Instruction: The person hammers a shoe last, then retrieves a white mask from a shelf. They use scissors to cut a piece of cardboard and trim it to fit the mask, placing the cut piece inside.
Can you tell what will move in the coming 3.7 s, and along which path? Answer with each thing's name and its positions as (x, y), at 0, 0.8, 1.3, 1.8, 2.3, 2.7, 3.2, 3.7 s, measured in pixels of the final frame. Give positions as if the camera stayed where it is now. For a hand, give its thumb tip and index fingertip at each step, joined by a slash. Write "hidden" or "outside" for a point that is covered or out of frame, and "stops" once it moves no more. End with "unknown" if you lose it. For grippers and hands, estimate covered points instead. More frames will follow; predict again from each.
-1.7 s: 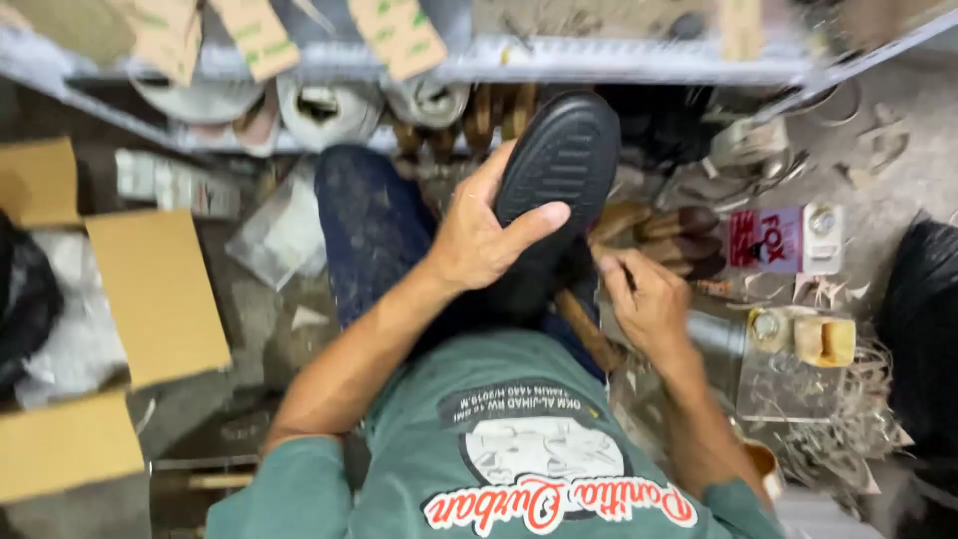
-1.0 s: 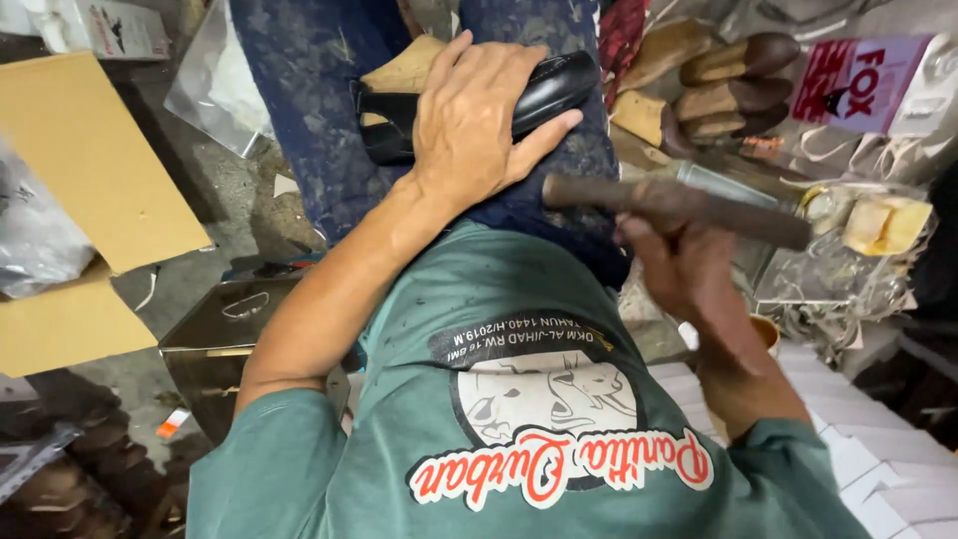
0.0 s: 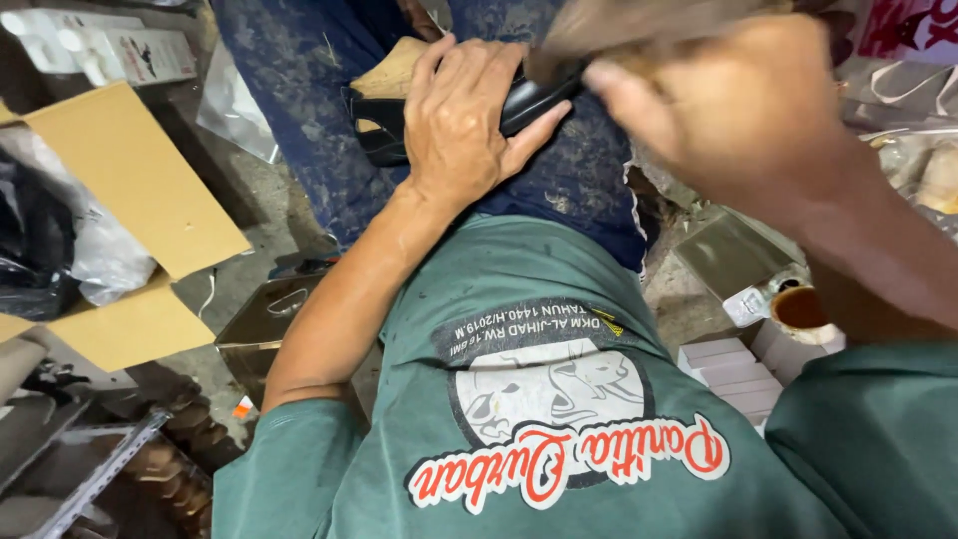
black shoe on a wooden last: (461, 99) (471, 92) (473, 90) (474, 89) (504, 109) (460, 160) (451, 169) (428, 167)
wooden-handled cobbler's hammer: (651, 30) (726, 47) (682, 64) (709, 19) (760, 7) (732, 159) (630, 211) (672, 128)
left hand: (566, 101)/(523, 49) (579, 87)/(531, 43) (577, 85)/(532, 42) (577, 88)/(532, 42) (568, 164)/(524, 71) (512, 216)/(477, 138) (505, 224)/(470, 146) (473, 221)/(436, 147)
right hand: (587, 92)/(679, 101) (667, 61)/(675, 91) (613, 76)/(638, 81) (638, 49)/(699, 115) (712, 24)/(708, 76) (679, 176)/(681, 166) (575, 206)/(580, 170) (595, 161)/(590, 172)

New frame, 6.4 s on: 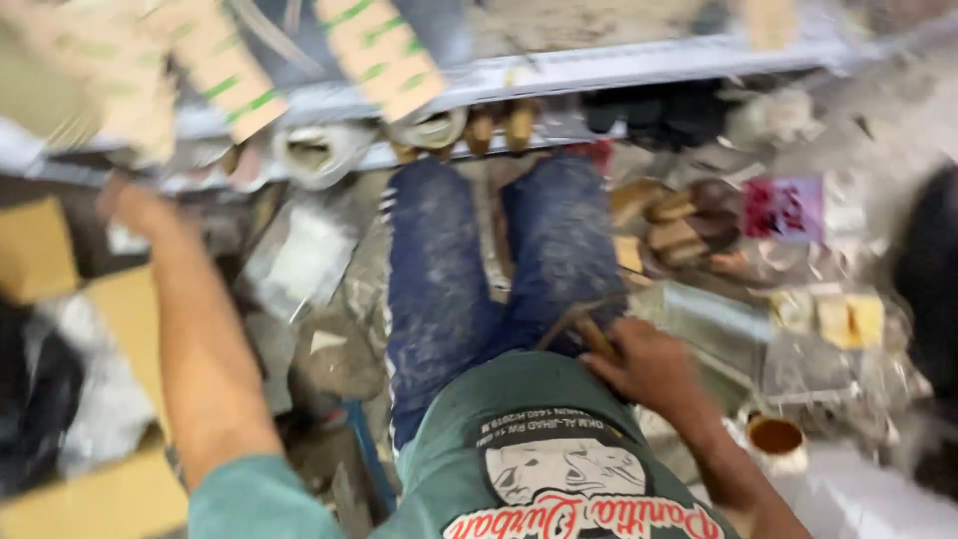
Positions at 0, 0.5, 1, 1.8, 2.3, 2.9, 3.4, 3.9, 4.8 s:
red camouflage bag: (594, 154) (594, 154) (594, 154) (592, 194) (595, 191) (781, 304) (702, 424) (509, 310) (487, 286)
left hand: (111, 174)/(124, 170) (224, 275)/(222, 265) (326, 358)/(320, 354) (325, 330)/(325, 322) (349, 341)/(351, 332) (444, 274)/(434, 235) (552, 356)/(572, 313) (414, 301)/(414, 260) (448, 313)/(439, 275)
right hand: (587, 346)/(625, 345) (746, 115)/(749, 84) unknown

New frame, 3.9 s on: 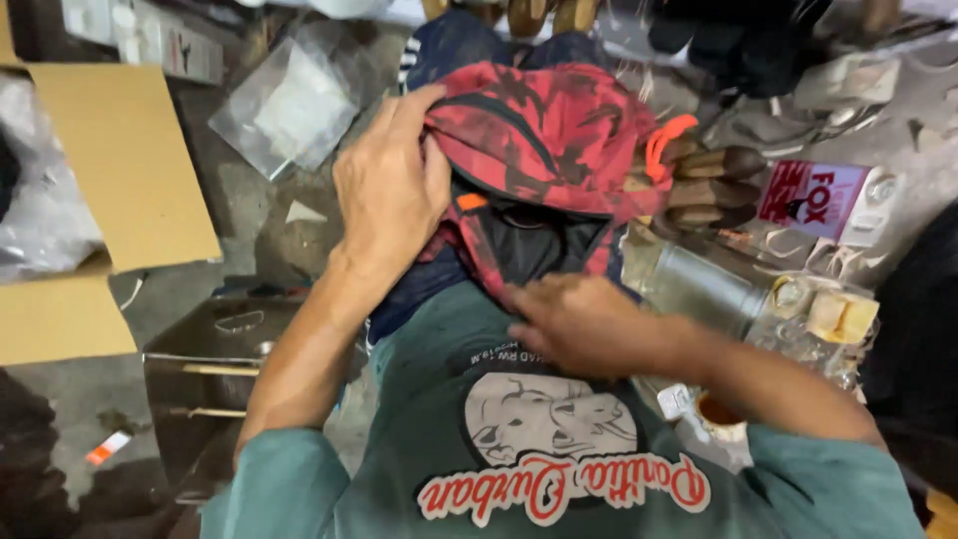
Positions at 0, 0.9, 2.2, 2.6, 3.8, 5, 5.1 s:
red camouflage bag: (539, 172) (518, 141) (512, 184) (528, 170) (492, 212) (825, 293) (790, 266)
red-handled scissors: hidden (503, 184) hidden (516, 204) (676, 242) (904, 420) (949, 281)
left hand: (423, 143)/(435, 89) (457, 174)/(458, 124) (465, 229)/(473, 222) (477, 233)/(482, 221) (689, 291)/(698, 266) (579, 250)/(594, 191) (486, 193)/(478, 146)
right hand: (510, 328)/(518, 301) (546, 235)/(528, 217) (568, 258)/(545, 265) (542, 222)/(553, 219) (695, 320)/(664, 224) (898, 305)/outside (859, 279)/outside

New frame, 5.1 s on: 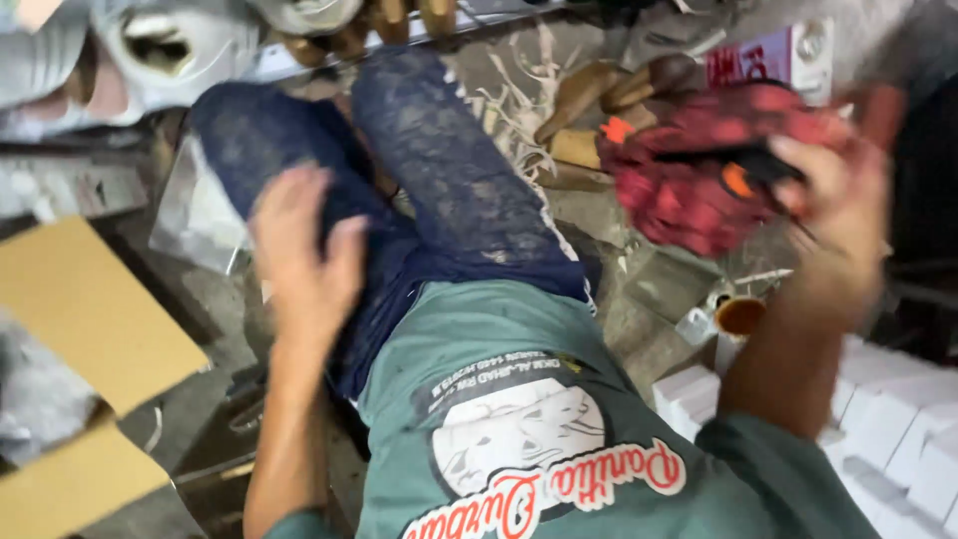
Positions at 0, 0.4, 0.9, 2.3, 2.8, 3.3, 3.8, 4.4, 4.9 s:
red camouflage bag: (718, 165) (570, 118) (418, 83) stops
red-handled scissors: (876, 120) (752, 159) (627, 198) (620, 212) (613, 194) (539, 260) (546, 246) stops
clear plastic bag with white contents: (198, 217) hidden hidden (233, 196) (276, 237) (197, 284) (197, 284) (197, 284) (224, 275)
left hand: (365, 223)/(339, 181) (310, 229)/(274, 204) (365, 210)/(322, 174) (224, 247)/(239, 272) (313, 302)/(320, 304) outside/(1, 164) outside outside/(14, 190) (216, 268)/(214, 258)
right hand: (792, 151)/(884, 91) (596, 144)/(604, 141) (603, 230)/(622, 238) (582, 221)/(603, 238) (574, 205)/(597, 217) (548, 295)/(545, 248) (570, 282)/(573, 245) (567, 276)/(570, 242) (562, 281)/(561, 249)

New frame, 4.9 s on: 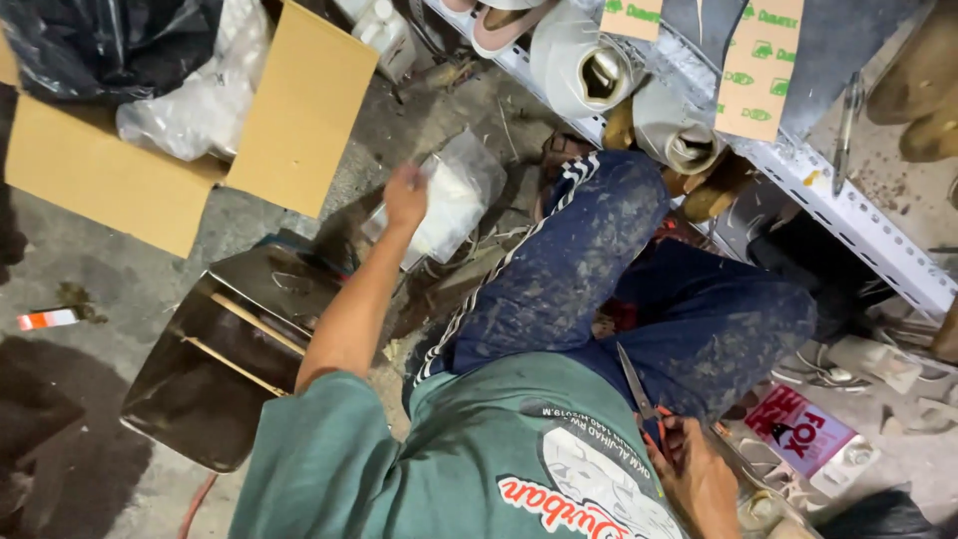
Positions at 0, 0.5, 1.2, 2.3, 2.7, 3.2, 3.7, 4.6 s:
red-handled scissors: (645, 409) (641, 417) hidden (681, 448) stops
white mask-like shoe upper: outside outside (664, 298) (651, 370) (636, 362) (710, 374) (707, 390) (698, 300)
tan cardboard strip with green print: (760, 67) (760, 67) (760, 67) hidden hidden hidden hidden (740, 90)
left hand: (418, 178)/(422, 171) (485, 4)/outside (506, 327)/(530, 315) (608, 307)/(610, 298) (601, 348)/(630, 313) (637, 413)/(650, 407) (675, 386)/(676, 369) (722, 134)/(713, 139)
right hand: (652, 451)/(670, 430) (644, 455)/(665, 437) (670, 302)/(675, 290) (616, 442)/(623, 417) (652, 365)/(691, 318) (729, 404)/(719, 421) (738, 390)/(753, 408) (758, 373)/(767, 359)

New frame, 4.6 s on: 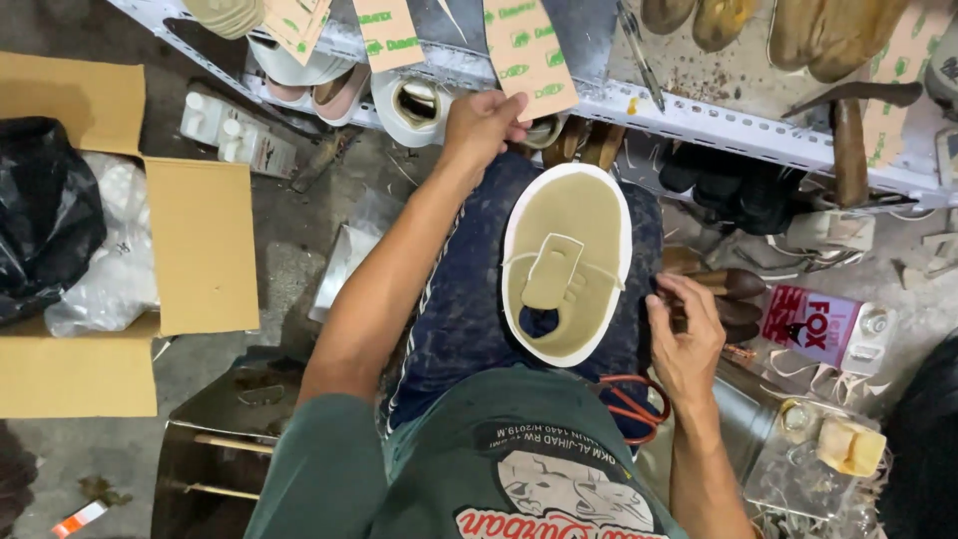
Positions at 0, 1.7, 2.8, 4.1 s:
white mask-like shoe upper: (566, 262) (566, 262) (566, 262) (568, 298)
tan cardboard strip with green print: (528, 52) outside (596, 310) (568, 222)
right hand: (656, 295)/(659, 278) (488, 94)/(482, 63) (698, 274)/(706, 253) (678, 245)/(679, 222)

